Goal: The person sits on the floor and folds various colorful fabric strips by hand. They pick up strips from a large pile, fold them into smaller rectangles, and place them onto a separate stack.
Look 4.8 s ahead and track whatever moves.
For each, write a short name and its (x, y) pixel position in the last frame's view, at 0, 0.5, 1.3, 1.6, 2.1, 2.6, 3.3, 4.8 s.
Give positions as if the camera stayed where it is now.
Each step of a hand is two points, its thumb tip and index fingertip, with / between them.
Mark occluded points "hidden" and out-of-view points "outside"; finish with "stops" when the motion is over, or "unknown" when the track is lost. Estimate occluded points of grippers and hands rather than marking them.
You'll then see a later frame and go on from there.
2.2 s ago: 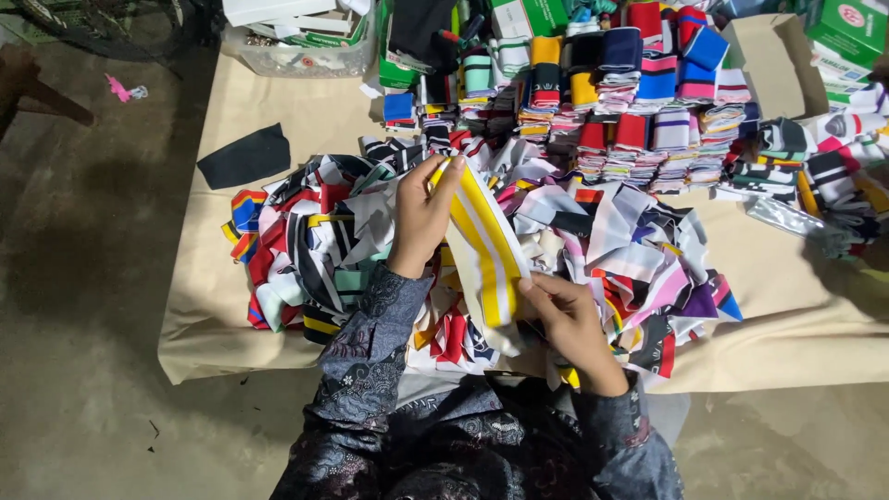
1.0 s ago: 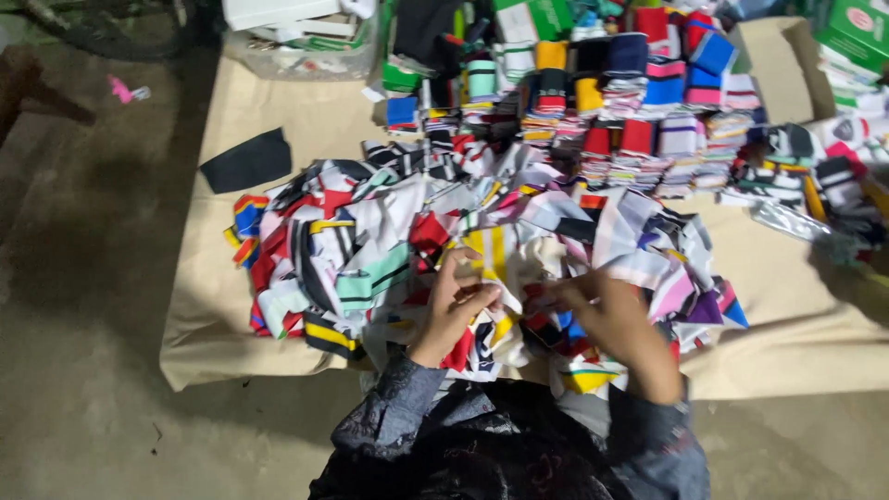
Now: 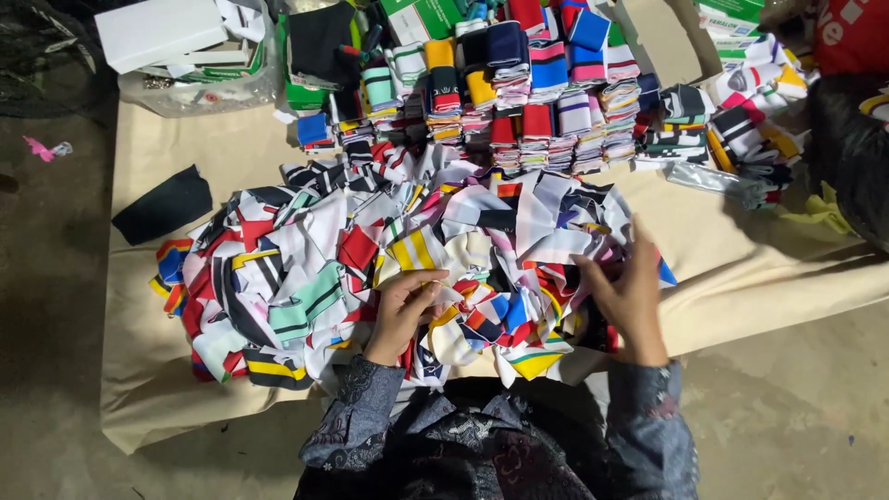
black fabric strip with white logos: hidden hidden hidden hidden (506, 229) (559, 255) (535, 272) (535, 272)
left hand: (437, 282)/(446, 271) (436, 281)/(445, 269) (436, 287)/(446, 275) (430, 281)/(441, 270) (433, 289)/(445, 275) (430, 290)/(445, 274) (427, 299)/(435, 278) (380, 267)/(385, 253)
right hand: (580, 258)/(636, 219) (617, 228)/(664, 200) (590, 323)/(618, 282) (600, 309)/(611, 271) (545, 259)/(535, 228) (619, 272)/(618, 244) (470, 236)/(486, 215) (457, 248)/(453, 248)

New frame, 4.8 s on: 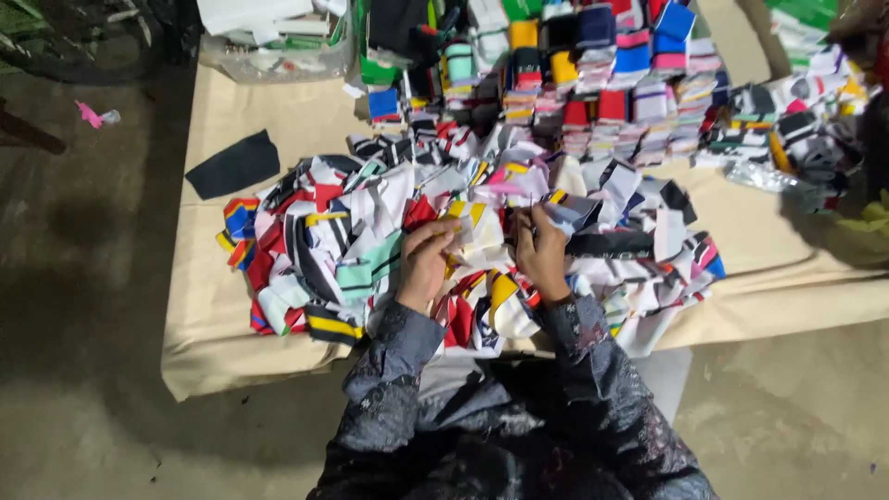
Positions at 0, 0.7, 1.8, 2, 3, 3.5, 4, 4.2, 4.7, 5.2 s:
small black thread snips: (522, 225) (523, 223) (524, 225) (523, 226) (524, 224) (524, 224) (526, 223) (527, 219) (637, 225) (557, 221)
right hand: (523, 223)/(519, 222) (522, 223)/(517, 224) (522, 224)/(515, 224) (522, 225)/(515, 229) (524, 227)/(518, 231) (524, 223)/(514, 227) (522, 220)/(511, 223) (515, 221)/(517, 225) (628, 222)/(615, 209) (546, 223)/(533, 223)

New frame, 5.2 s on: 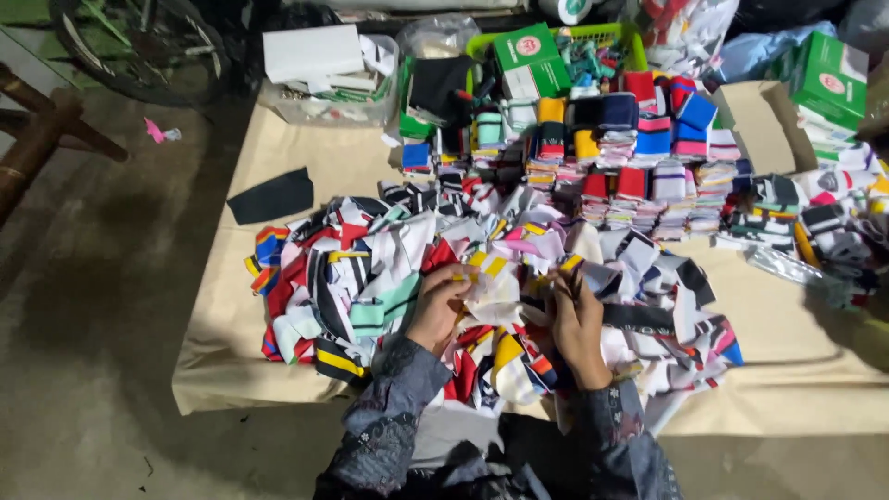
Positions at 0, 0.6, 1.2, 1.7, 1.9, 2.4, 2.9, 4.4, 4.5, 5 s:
white fabric strip with yellow stripes: (492, 286) (493, 284) (493, 285) (493, 287) (491, 285) (502, 281) (503, 267) (482, 278) (484, 276) (490, 273)
small black thread snips: (571, 285) (552, 297) (555, 285) (577, 286) (580, 336) (595, 303) (584, 294) (532, 255) stops
left hand: (469, 281)/(476, 266) (470, 279)/(478, 264) (469, 282)/(477, 267) (469, 284)/(478, 268) (466, 285)/(474, 273) (502, 276)/(513, 261) (516, 255)/(516, 232) (485, 244)/(497, 242) stops
right hand: (560, 286)/(547, 284) (546, 297)/(535, 300) (536, 279)/(532, 298) (558, 282)/(552, 297) (542, 351)/(554, 330) (583, 321)/(594, 304) (572, 319)/(570, 289) (509, 247)/(504, 268) stops

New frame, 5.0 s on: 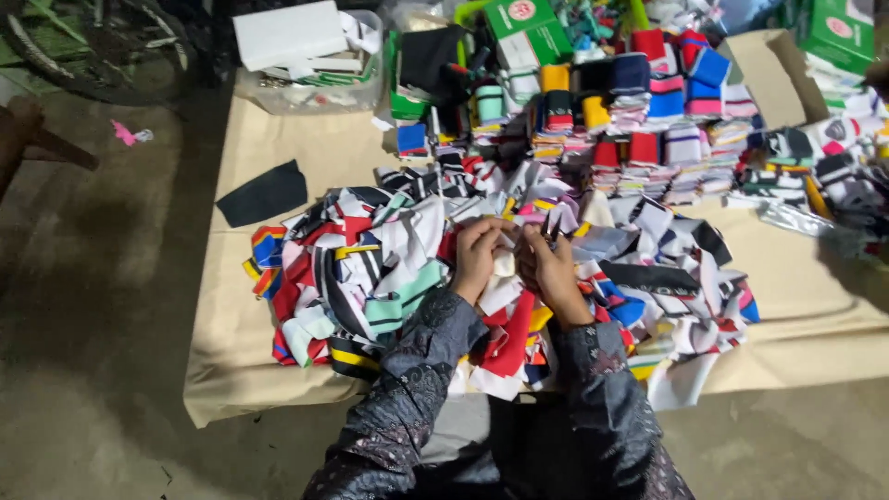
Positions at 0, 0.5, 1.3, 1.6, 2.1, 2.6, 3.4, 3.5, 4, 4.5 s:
small black thread snips: (550, 232) (546, 236) (541, 238) (544, 243) (547, 243) (548, 243) (550, 243) (549, 243) (559, 238) (571, 233)
right hand: (526, 223)/(525, 249) (519, 228)/(522, 247) (515, 236)/(520, 250) (517, 235)/(521, 249) (519, 235)/(522, 248) (520, 238)/(524, 249) (521, 240)/(523, 245) (521, 240)/(522, 249) (521, 265)/(529, 265) (543, 226)/(554, 218)

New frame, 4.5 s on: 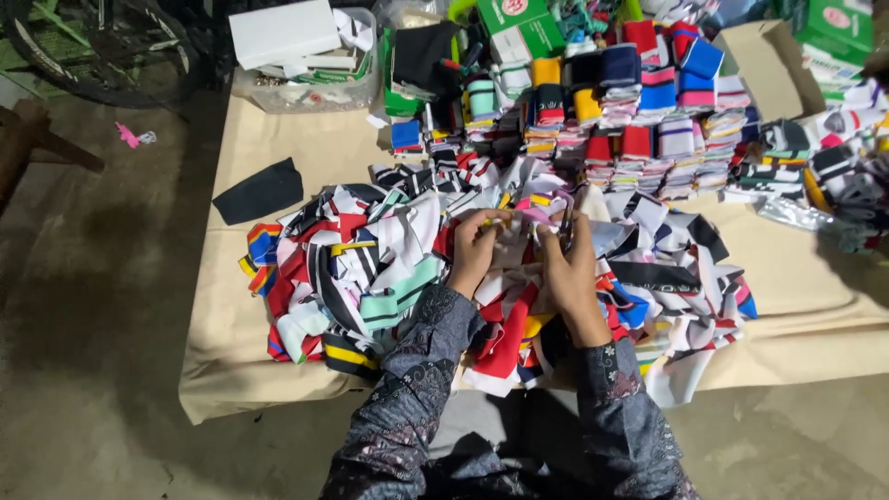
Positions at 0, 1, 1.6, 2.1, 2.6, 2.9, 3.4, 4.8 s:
small black thread snips: (565, 231) (527, 272) (532, 267) (529, 274) (522, 276) (526, 275) (525, 273) (535, 291)
left hand: (503, 230)/(514, 218) (506, 237)/(520, 217) (510, 237)/(512, 217) (524, 250)/(523, 223) (524, 266)/(527, 236) (526, 257)/(526, 234) (524, 258)/(525, 239) (530, 265)/(529, 262)
right hand: (538, 224)/(549, 216) (540, 262)/(514, 264) (546, 257)/(524, 252) (536, 268)/(515, 261) (529, 271)/(516, 269) (533, 270)/(518, 273) (532, 271)/(516, 274) (541, 275)/(522, 281)

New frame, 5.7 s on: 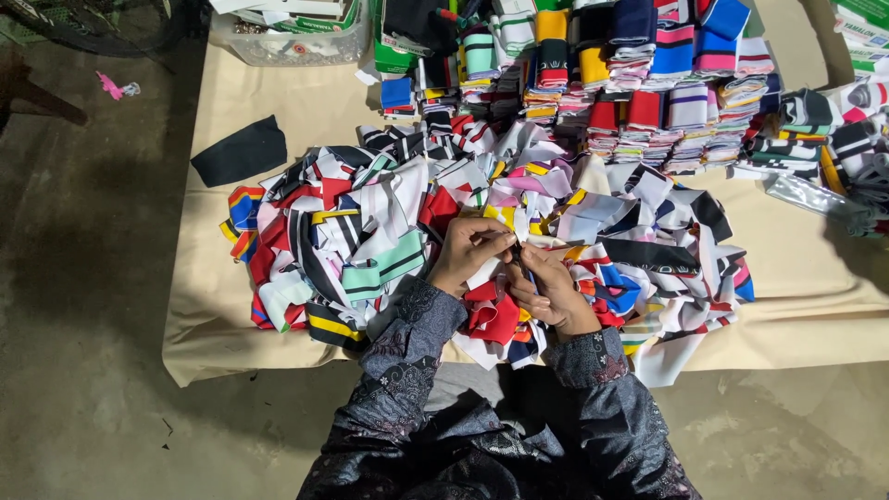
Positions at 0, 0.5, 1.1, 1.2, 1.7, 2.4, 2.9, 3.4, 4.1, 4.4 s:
white fabric strip with yellow stripes: (504, 224) (498, 227) (490, 212) (488, 213) (492, 206) stops
small black thread snips: (522, 264) (528, 246) (505, 224) (506, 223) (508, 222) (503, 221) stops
left hand: (518, 237)/(516, 241) (488, 202)/(499, 190) (494, 191)/(495, 180) (488, 189)/(494, 182) (486, 192)/(497, 175) (494, 198)/(488, 171) (493, 191)/(490, 171) (492, 194)/(490, 181) (497, 200)/(498, 184) (496, 201)/(497, 183)
right hand: (522, 249)/(506, 256) (532, 235)/(511, 242) (511, 218)/(494, 226) (513, 217)/(495, 225) (511, 219)/(493, 223) (509, 222)/(496, 227) stops

